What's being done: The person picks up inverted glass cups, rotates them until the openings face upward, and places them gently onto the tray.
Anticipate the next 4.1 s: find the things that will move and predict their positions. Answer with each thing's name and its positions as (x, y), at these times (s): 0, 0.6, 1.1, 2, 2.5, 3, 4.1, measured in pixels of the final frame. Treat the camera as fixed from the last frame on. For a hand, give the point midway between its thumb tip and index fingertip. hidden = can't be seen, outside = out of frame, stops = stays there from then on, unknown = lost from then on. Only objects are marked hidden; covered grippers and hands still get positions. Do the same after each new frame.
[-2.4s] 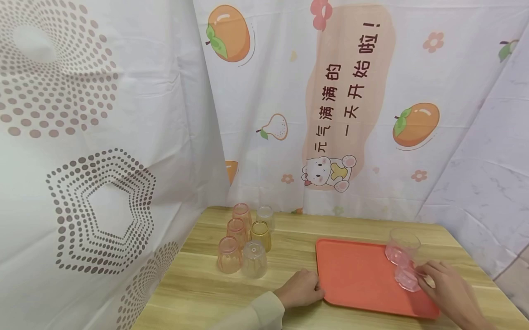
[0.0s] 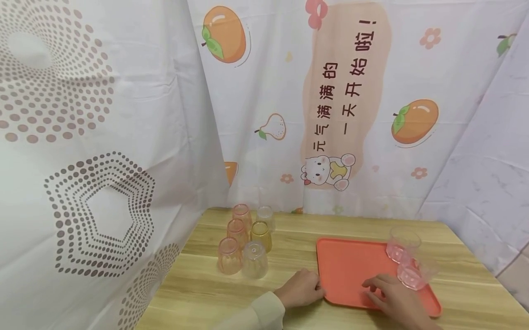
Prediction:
left hand: (318, 297) (318, 297) (318, 298) (314, 292) (293, 266) (266, 253) (260, 256)
right hand: (365, 296) (347, 300) (340, 309) (334, 311) stops

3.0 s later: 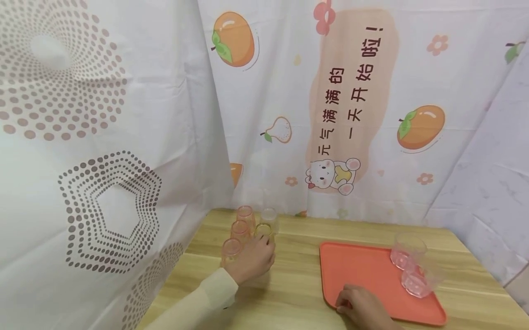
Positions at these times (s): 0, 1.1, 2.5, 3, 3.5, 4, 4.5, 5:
clear glass cup: hidden (260, 262) (261, 265) (264, 266) (269, 266) (275, 267) (282, 267) (290, 265)
left hand: (269, 255) (263, 258) (261, 262) (265, 262) (269, 262) (273, 264) (279, 264) (284, 265)
right hand: (338, 315) (338, 315) (337, 314) (337, 314) (337, 315) (335, 314) (331, 307) (326, 296)

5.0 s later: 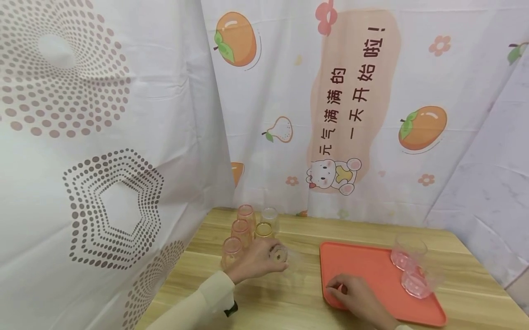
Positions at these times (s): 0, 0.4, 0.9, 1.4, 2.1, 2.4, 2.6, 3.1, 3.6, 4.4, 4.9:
clear glass cup: (290, 264) (297, 264) (299, 265) (303, 267) (309, 267) (314, 269) (318, 271) (329, 273) (340, 271) (356, 273) (366, 275)
left hand: (284, 264) (291, 264) (294, 265) (296, 266) (298, 271) (301, 276) (300, 279) (300, 285) (308, 292) (314, 300) (316, 301)
right hand: (326, 295) (319, 286) (317, 280) (319, 278) (325, 276) (329, 277) (332, 279) (344, 281) (355, 280) (373, 282) (382, 283)

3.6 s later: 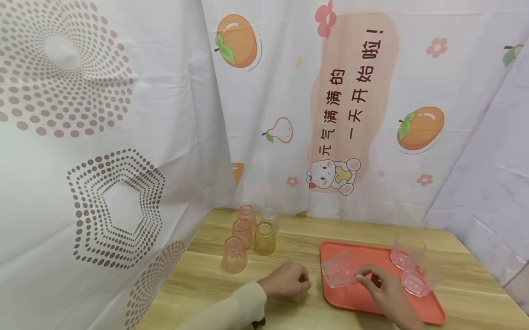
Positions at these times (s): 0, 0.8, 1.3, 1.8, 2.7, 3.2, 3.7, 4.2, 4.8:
clear glass cup: (340, 270) (356, 271) (366, 273) (373, 275) (390, 284) (399, 287) (403, 292) stops
left hand: (309, 290) (314, 299) (317, 299) stops
right hand: (355, 278) (373, 280) (382, 281) (389, 287) (404, 295) (413, 300) (412, 305) (408, 308) (405, 306)

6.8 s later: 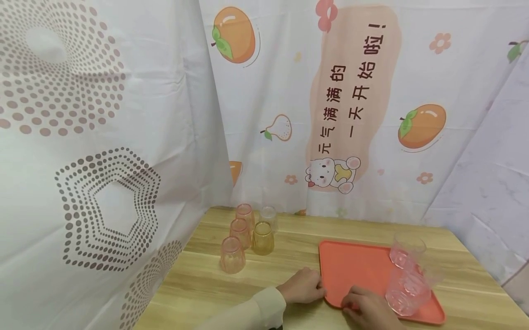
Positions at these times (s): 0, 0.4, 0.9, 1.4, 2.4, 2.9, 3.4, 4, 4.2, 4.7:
left hand: (319, 297) (314, 292) (293, 269) (268, 253) (240, 245) (235, 248) (233, 250) stops

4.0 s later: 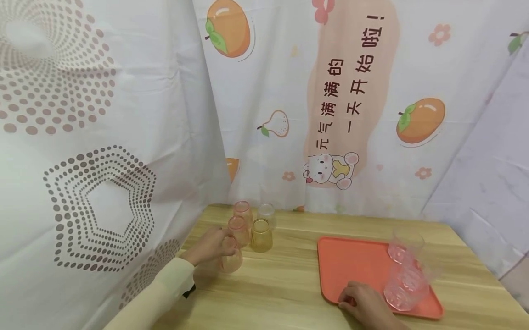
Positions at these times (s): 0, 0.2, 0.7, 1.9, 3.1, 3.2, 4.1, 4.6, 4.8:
pink glass cup: (231, 255) (232, 256) (233, 259) (252, 265) (286, 270) (290, 269) (311, 268) (323, 265) (329, 262)
left hand: (232, 249) (231, 249) (232, 251) (246, 257) (283, 261) (285, 262) (297, 267) (302, 274) (301, 281)
right hand: (339, 312) (338, 312) (339, 312) (339, 312) (327, 298) (326, 295) (326, 279) (336, 273) (340, 270)

